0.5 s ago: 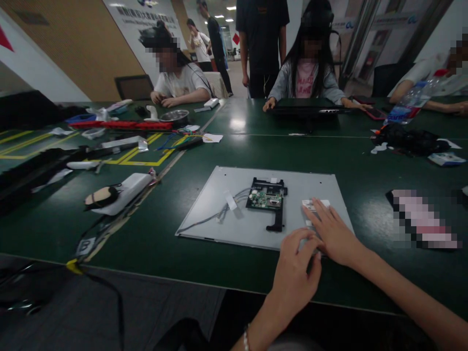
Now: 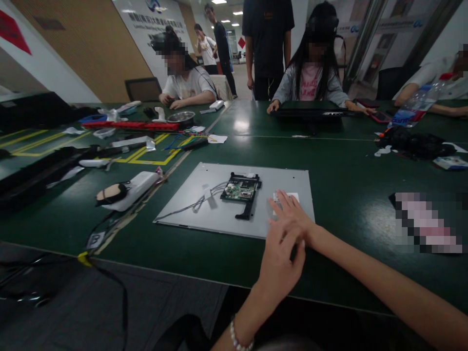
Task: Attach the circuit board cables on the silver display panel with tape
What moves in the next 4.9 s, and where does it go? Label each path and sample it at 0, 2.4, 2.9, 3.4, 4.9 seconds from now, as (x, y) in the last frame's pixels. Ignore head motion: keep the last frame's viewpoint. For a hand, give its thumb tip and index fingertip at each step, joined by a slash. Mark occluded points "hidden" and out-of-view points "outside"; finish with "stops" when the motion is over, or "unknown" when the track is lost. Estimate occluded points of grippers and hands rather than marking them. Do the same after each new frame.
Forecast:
silver display panel: (241, 200) (233, 197) (233, 197) (237, 201) (295, 223)
long white tape strip: (208, 192) hidden (221, 158) stops
right hand: (271, 222)/(270, 201) (256, 215)/(258, 196) (258, 217)/(259, 198) (300, 191)/(299, 178) (369, 215)/(368, 200)

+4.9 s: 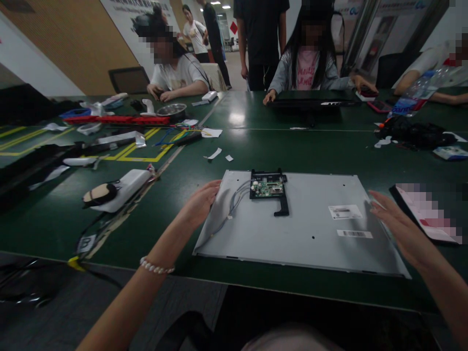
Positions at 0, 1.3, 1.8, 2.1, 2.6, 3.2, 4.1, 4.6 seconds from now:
silver display panel: (296, 219) (307, 215) stops
circuit board in black bracket with cables: (268, 188) (283, 189) (301, 202) (304, 206) (304, 205) (304, 205) (307, 207) (308, 207)
small white tape piece: (229, 158) (229, 158) (229, 158) (229, 158) (229, 158) (232, 158) (310, 182) (310, 183)
left hand: (222, 189)/(225, 183) (269, 201)/(274, 167) (287, 217)/(291, 179) (289, 220)/(291, 181) (291, 223)/(292, 181) (233, 160)/(231, 159) (304, 185)/(302, 188) (305, 188)/(304, 191)
right hand: (372, 209)/(369, 194) (322, 198)/(321, 183) (324, 196)/(321, 182) (328, 192)/(323, 180) (313, 216)/(310, 184) (315, 215)/(311, 183) (314, 215)/(316, 178) (314, 216)/(314, 180)

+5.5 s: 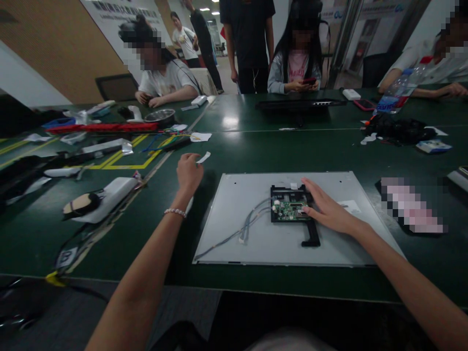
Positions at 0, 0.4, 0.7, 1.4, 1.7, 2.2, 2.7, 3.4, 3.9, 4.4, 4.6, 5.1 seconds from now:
silver display panel: (293, 216) (293, 216) (293, 216) (293, 216) (293, 216) (293, 216) (293, 216) (293, 216) (293, 216) (293, 216) (291, 218) (265, 214)
long white tape strip: (204, 157) (202, 157) (204, 161) (248, 209) (250, 210) (243, 217) (244, 215) (248, 222) (251, 223) (185, 207) (149, 199) (149, 199)
left hand: (199, 165)/(200, 156) (194, 165)/(195, 162) (201, 164)/(204, 162) (255, 220)/(261, 215) (252, 227)/(251, 208) (244, 232)/(248, 214) (248, 233)/(258, 222) (254, 229)/(254, 213) (253, 228)/(252, 211) (264, 235)/(268, 219) (299, 250)/(306, 234) (313, 258)/(317, 236)
right hand: (305, 208)/(302, 180) (305, 208)/(302, 180) (307, 205)/(305, 178) (262, 219)/(249, 202) (267, 208)/(258, 206) (259, 230)/(255, 231) (259, 235)/(254, 233) (262, 284)/(257, 246) (305, 252)/(295, 223) (361, 230)/(361, 211) (351, 236)/(352, 213) (319, 240)/(318, 215)

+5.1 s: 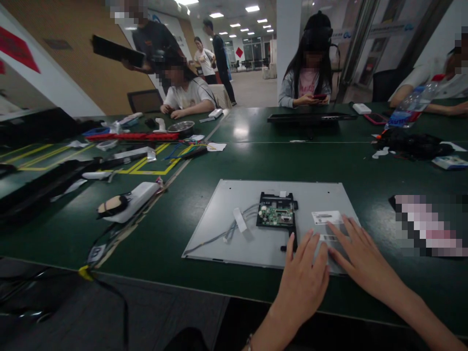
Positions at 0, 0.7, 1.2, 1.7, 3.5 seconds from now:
silver display panel: (278, 222) (242, 213) (223, 208) (214, 204) (214, 204)
long white tape strip: (240, 219) (240, 219) (240, 219) (240, 219) (179, 191)
left hand: (326, 269)/(329, 247) (311, 257)/(306, 229) (300, 251)/(301, 227) (285, 243)/(283, 218) (178, 195)/(175, 198)
right hand: (331, 251)/(329, 226) (293, 252)/(280, 225) (257, 248)/(258, 216) (244, 239)/(247, 210) (238, 237)/(246, 209)

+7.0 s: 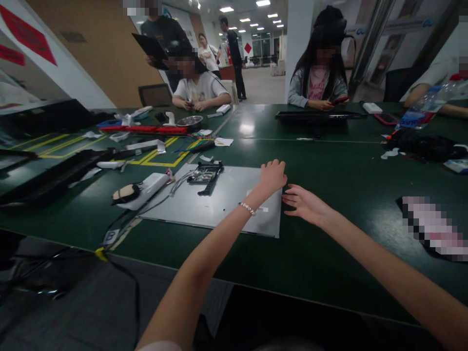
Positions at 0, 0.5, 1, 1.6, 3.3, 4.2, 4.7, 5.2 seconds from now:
silver display panel: (219, 198) (216, 196) (217, 197) (220, 199) (232, 206) (269, 215) (277, 216) (299, 217)
left hand: (282, 174)/(282, 168) (284, 167)/(280, 166) (284, 166)/(281, 167) (290, 167)/(286, 171) (173, 188)/(173, 188) (200, 200)/(190, 188) (207, 204)/(195, 188) (224, 206)/(211, 188)
right hand: (285, 191)/(287, 183) (285, 194)/(281, 186) (284, 188)/(287, 178) (275, 199)/(273, 191) (285, 210)/(285, 195) (333, 218)/(323, 217) (346, 216)/(338, 214) (362, 217)/(360, 209)

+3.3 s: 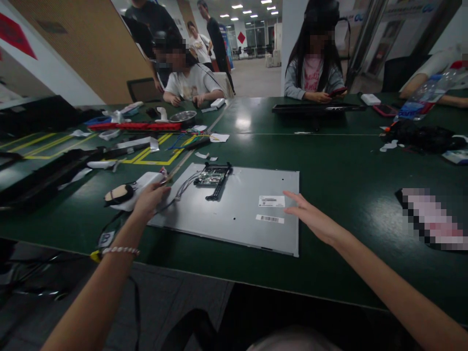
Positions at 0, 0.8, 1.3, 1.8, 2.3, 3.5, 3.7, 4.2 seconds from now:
silver display panel: (230, 204) (269, 212) (277, 214) (299, 214) (312, 212) stops
circuit board in black bracket with cables: (213, 177) (213, 177) (213, 177) (213, 177) (213, 177) (280, 183) (291, 190) (308, 201)
left hand: (169, 187)/(169, 187) (197, 199)/(186, 187) (205, 203)/(192, 187) (222, 205)/(208, 186) (248, 215)/(237, 191) (270, 197)/(272, 164) (280, 204)/(282, 168) (289, 218)/(296, 179)
right hand: (285, 208)/(285, 192) (334, 214)/(324, 213) (347, 211)/(339, 210) (362, 212)/(360, 204) (360, 212)/(362, 197) (308, 193)/(303, 178) (308, 195)/(308, 171) (316, 214)/(309, 178)

